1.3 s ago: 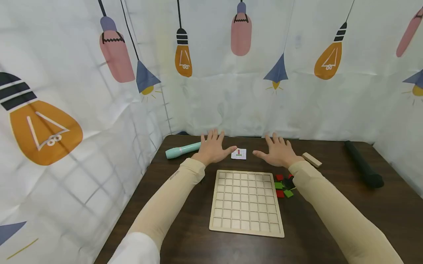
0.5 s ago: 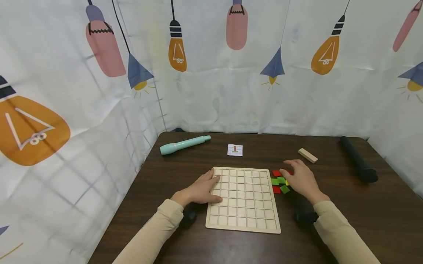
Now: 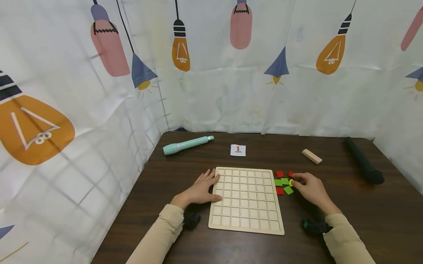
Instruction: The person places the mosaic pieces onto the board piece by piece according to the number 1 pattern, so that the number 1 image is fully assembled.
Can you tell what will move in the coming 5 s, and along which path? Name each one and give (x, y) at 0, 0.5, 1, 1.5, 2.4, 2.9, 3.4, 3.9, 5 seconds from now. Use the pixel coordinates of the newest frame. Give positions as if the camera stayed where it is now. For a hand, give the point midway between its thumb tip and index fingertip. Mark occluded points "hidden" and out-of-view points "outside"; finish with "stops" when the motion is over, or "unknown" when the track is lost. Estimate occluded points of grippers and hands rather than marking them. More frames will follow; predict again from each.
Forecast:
yellow square mosaic tile: (291, 183) (292, 183) (291, 183) (293, 184) (276, 177) (254, 173) (241, 173) (236, 174) (235, 175)
right hand: (287, 182) (287, 183) (287, 184) (291, 186) (271, 180) (248, 176) (235, 176) (230, 176) (228, 178)

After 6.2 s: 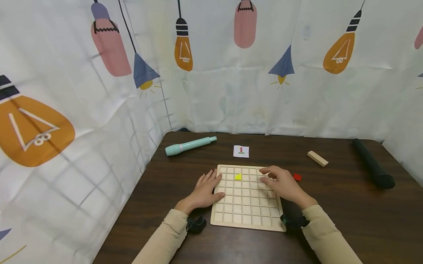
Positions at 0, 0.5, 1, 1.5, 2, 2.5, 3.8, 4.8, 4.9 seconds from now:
red square mosaic tile: (297, 177) (297, 177) (297, 177) (297, 177) (297, 172) (296, 171) (269, 175) (249, 175) (247, 176)
right hand: (255, 177) (284, 170) (299, 173) (293, 179) (294, 174) (293, 173) (265, 178) (242, 178) (241, 178)

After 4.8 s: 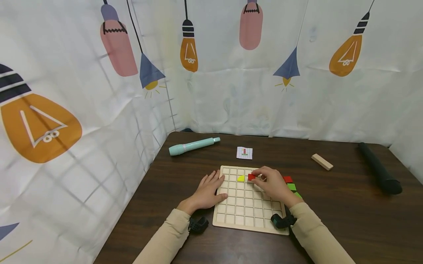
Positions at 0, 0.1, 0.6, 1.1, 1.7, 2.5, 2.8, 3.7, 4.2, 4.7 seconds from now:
right hand: (245, 180) (244, 180) (242, 181) (244, 180) (244, 180) (245, 177) (257, 171) (283, 174) (282, 180) (283, 179)

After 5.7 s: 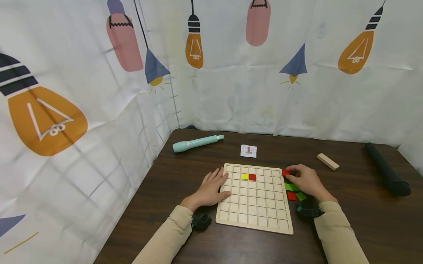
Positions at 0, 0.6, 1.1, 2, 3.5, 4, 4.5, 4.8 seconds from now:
red square mosaic tile: (286, 172) (271, 173) (258, 178) (253, 182) stops
right hand: (282, 175) (266, 175) (253, 181) (248, 185) (248, 186) (249, 186) (248, 186) (252, 183)

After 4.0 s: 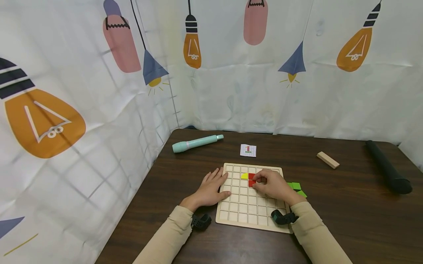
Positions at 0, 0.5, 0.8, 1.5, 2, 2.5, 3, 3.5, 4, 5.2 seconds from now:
red square mosaic tile: (291, 195) (291, 195) (291, 195) (291, 195) (291, 195) (291, 195) (291, 194) (295, 189) (269, 187) (253, 190)
right hand: (248, 186) (248, 185) (251, 183) (278, 186) (295, 190) (290, 197) (288, 197) (290, 193) (266, 191) (249, 193)

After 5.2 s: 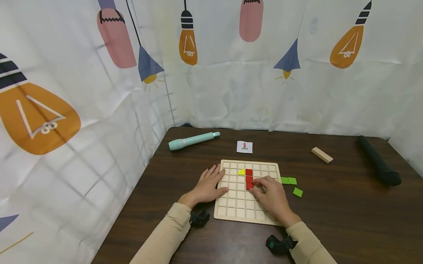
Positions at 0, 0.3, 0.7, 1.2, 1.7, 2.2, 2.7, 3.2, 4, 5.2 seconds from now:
green square mosaic tile: (293, 180) (293, 180) (293, 180) (293, 180) (293, 180) (293, 180) (292, 180) (293, 180) (278, 176) (249, 191)
right hand: (246, 189) (246, 189) (246, 189) (247, 189) (262, 180) (282, 176) (287, 180) (288, 182) (273, 177) (242, 194)

